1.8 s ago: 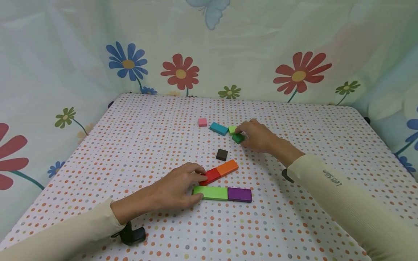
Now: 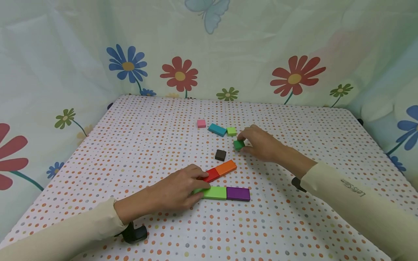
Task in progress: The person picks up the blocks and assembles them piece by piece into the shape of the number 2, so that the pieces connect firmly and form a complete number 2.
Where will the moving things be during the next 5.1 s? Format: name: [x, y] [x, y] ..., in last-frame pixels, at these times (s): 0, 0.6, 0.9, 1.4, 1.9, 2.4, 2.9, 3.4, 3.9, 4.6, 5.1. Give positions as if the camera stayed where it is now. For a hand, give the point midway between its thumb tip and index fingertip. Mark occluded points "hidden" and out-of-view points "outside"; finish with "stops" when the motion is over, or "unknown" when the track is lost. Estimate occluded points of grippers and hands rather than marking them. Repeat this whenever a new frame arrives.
dark green square block: [239, 145] [238, 150] [239, 153] [238, 157] stops
right hand: [249, 146] [248, 153] [249, 155] [249, 159] [248, 161] [249, 162] [250, 159] [244, 153] [233, 154] [228, 153] [229, 154]

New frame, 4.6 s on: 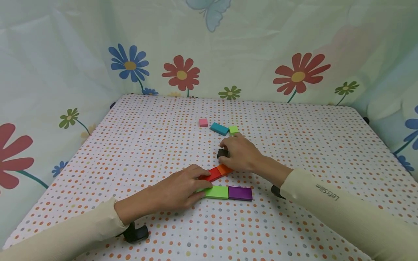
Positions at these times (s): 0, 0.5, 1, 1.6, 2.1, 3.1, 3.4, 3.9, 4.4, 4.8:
dark brown square block: [223, 153] [223, 153] [222, 151] [223, 146] [229, 141] [240, 144] [242, 145] stops
right hand: [230, 152] [231, 153] [230, 153] [232, 148] [238, 142] [249, 144] [251, 146] stops

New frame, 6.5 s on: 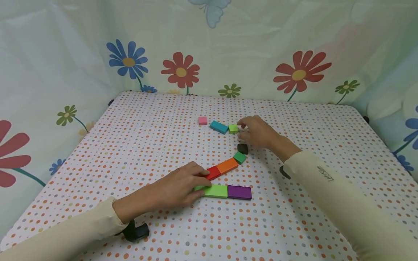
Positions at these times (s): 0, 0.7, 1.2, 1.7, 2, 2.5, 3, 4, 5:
small lime green square block: [234, 129] [234, 129] [233, 128] [234, 128] [236, 128] [241, 129] [242, 131] [240, 137] [239, 139]
right hand: [247, 130] [246, 125] [243, 129] [244, 129] [247, 128] [251, 129] [253, 133] [251, 138] [251, 138]

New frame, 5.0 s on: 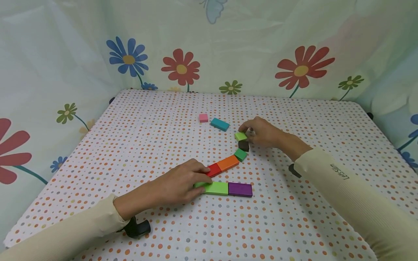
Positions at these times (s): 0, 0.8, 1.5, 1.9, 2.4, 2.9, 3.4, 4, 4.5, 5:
left hand: [218, 187] [218, 188] [221, 187] [224, 178] [230, 145] [227, 130] [231, 125] stops
right hand: [253, 135] [254, 144] [242, 172] stops

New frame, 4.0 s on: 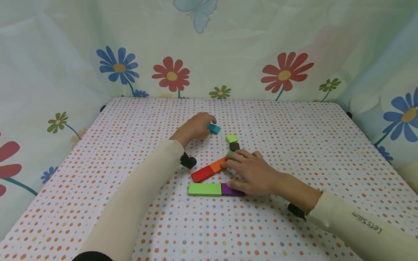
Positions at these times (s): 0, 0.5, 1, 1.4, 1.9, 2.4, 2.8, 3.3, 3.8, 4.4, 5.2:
left hand: [221, 127] [221, 128] [223, 128] [223, 129] [226, 132] [227, 133] [227, 133] [228, 134] [228, 134] [227, 131] [209, 122]

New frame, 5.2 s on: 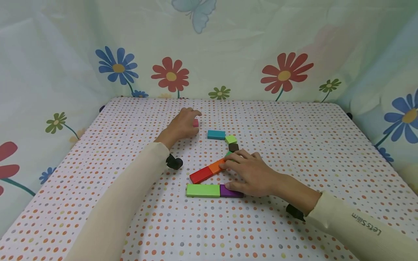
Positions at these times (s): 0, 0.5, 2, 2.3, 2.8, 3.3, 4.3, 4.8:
pink square block: [195, 123] [195, 123] [193, 123] [194, 123] [194, 125] [196, 128] [201, 134] [202, 135]
left hand: [209, 122] [206, 121] [204, 124] [204, 123] [205, 126] [206, 130] [211, 135] [212, 135]

